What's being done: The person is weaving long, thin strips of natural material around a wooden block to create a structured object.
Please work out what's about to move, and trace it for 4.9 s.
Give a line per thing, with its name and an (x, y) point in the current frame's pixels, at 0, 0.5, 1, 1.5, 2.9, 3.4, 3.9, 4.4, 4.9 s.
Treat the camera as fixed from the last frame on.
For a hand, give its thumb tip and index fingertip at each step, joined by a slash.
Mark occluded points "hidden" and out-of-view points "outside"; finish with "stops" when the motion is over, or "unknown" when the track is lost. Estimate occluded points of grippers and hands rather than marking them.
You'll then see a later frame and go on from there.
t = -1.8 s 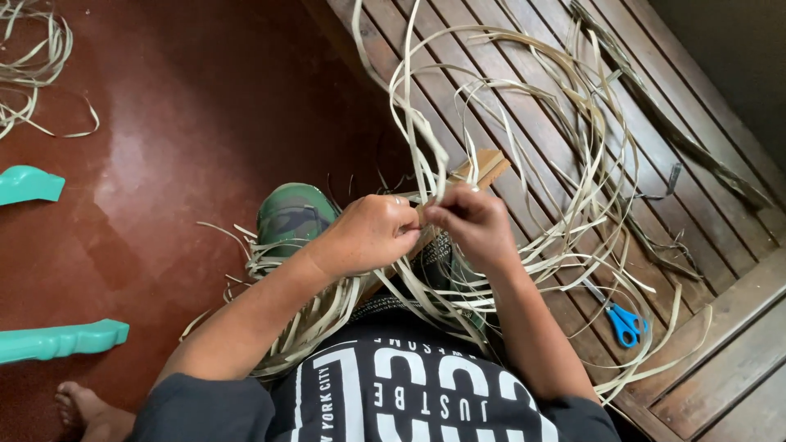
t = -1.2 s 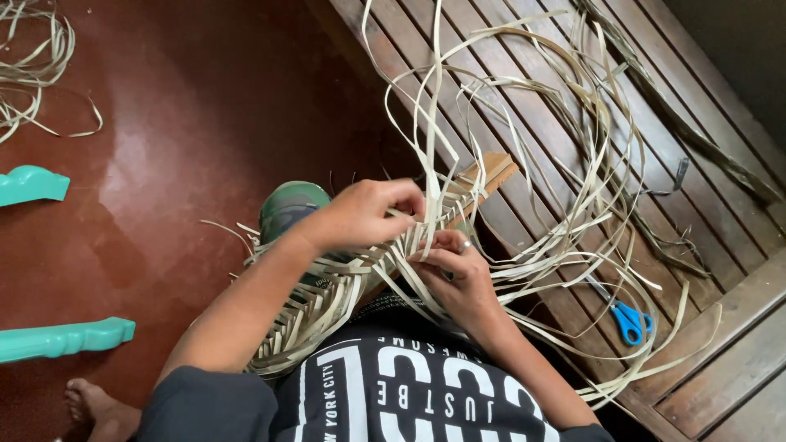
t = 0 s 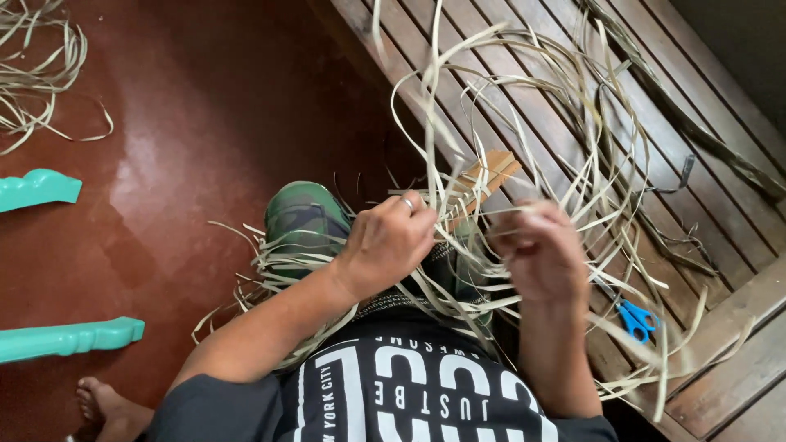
bunch of long pale weaving strips: (440, 160) (475, 151) (485, 180) (456, 183) (451, 184) (530, 159) (510, 154) (484, 169) (497, 170)
left hand: (430, 222)/(421, 229) (430, 227)/(426, 228) (435, 223)/(426, 231) (441, 226)/(431, 227) (442, 217)/(434, 227) (449, 217)/(438, 221) (440, 228)/(435, 234) (461, 219)/(445, 229) (453, 213)/(441, 221)
right hand: (513, 220)/(517, 219) (455, 204)/(460, 206) (468, 250)/(484, 248) (459, 221)/(461, 225) (444, 249)/(448, 254) (484, 217)/(497, 205) (473, 199)/(480, 199) (456, 285)/(468, 278) (446, 251)/(451, 254)

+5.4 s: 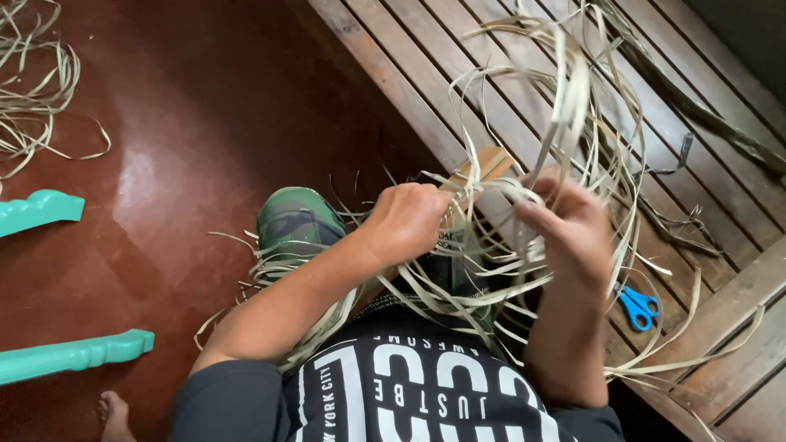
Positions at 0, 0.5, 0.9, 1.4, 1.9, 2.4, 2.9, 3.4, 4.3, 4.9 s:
bunch of long pale weaving strips: (553, 153) (538, 208) (516, 133) (527, 136) (527, 154) (541, 194) (521, 167) (500, 137) (491, 133) (469, 146)
left hand: (436, 217)/(431, 227) (437, 215)/(438, 214) (423, 64)/(425, 71) (400, 217)/(409, 209) (369, 235)/(359, 242) (421, 212)/(427, 207) (418, 204)/(427, 211) (422, 218)/(445, 216) (418, 214)/(398, 213) (409, 232)/(408, 242)
right hand: (496, 214)/(519, 188) (464, 254)/(454, 231) (486, 303)/(479, 307) (453, 208)/(454, 167) (438, 219)/(433, 175) (455, 211)/(445, 202) (429, 206)/(435, 205) (434, 220)/(435, 211) (433, 208)/(435, 193) (430, 224)/(425, 223)

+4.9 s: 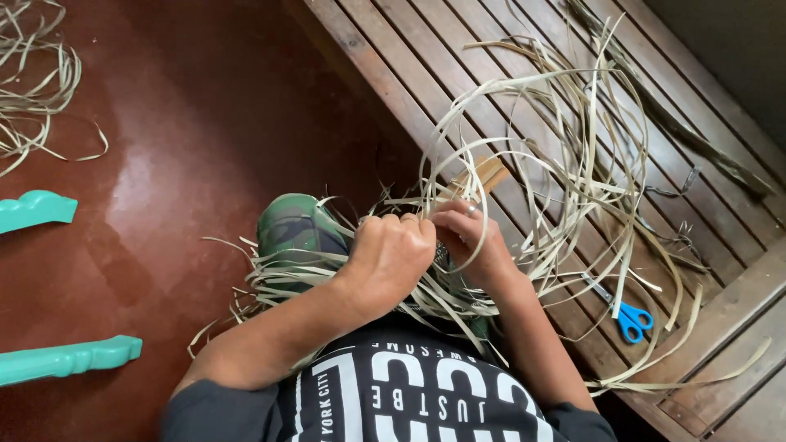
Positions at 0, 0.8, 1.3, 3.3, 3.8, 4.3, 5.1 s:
bunch of long pale weaving strips: (473, 153) (504, 143) (530, 156) (523, 172) (524, 171) (555, 179) (607, 219)
left hand: (413, 236)/(412, 245) (459, 181)/(489, 169) (494, 189)/(488, 190) (431, 225)/(417, 220) (425, 221)/(413, 219) (415, 220)/(395, 221) (469, 195)/(470, 198)
right hand: (433, 229)/(429, 227) (431, 230)/(432, 229) (538, 214)/(550, 202) unknown

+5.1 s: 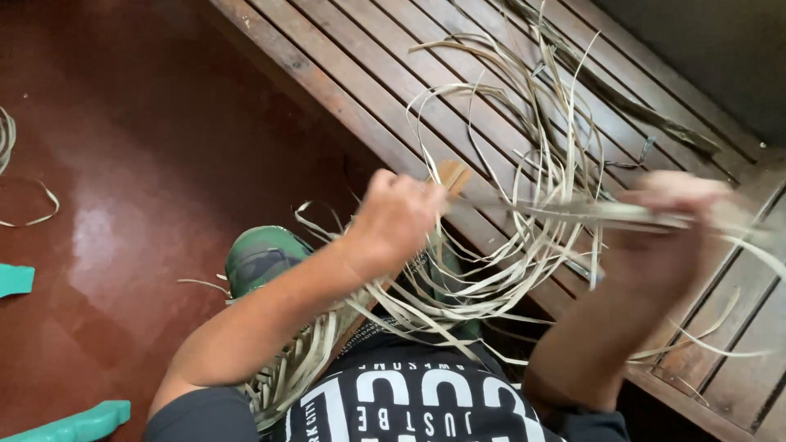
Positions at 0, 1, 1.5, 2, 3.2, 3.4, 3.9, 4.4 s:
wooden slat with woven strips: (366, 282) (364, 283) (354, 284) (351, 289) (354, 289) (359, 290) (366, 286) (365, 281)
bunch of long pale weaving strips: (565, 211) (406, 137) (390, 157) (388, 177) (396, 179) (403, 184) (419, 186) (450, 213)
left hand: (431, 206)/(433, 208) (399, 236)/(369, 234) (373, 248)/(365, 260) (382, 256)/(380, 265) (391, 248)/(384, 248) (397, 252)/(393, 257) (396, 244)/(402, 242) (395, 241)/(394, 249)
right hand: (677, 202)/(657, 214) (441, 218)/(429, 195) (418, 222)/(431, 177) (398, 250)/(401, 246) (394, 286)/(396, 288) (418, 248)/(416, 249) (394, 242)/(397, 231) (411, 280)/(419, 278)

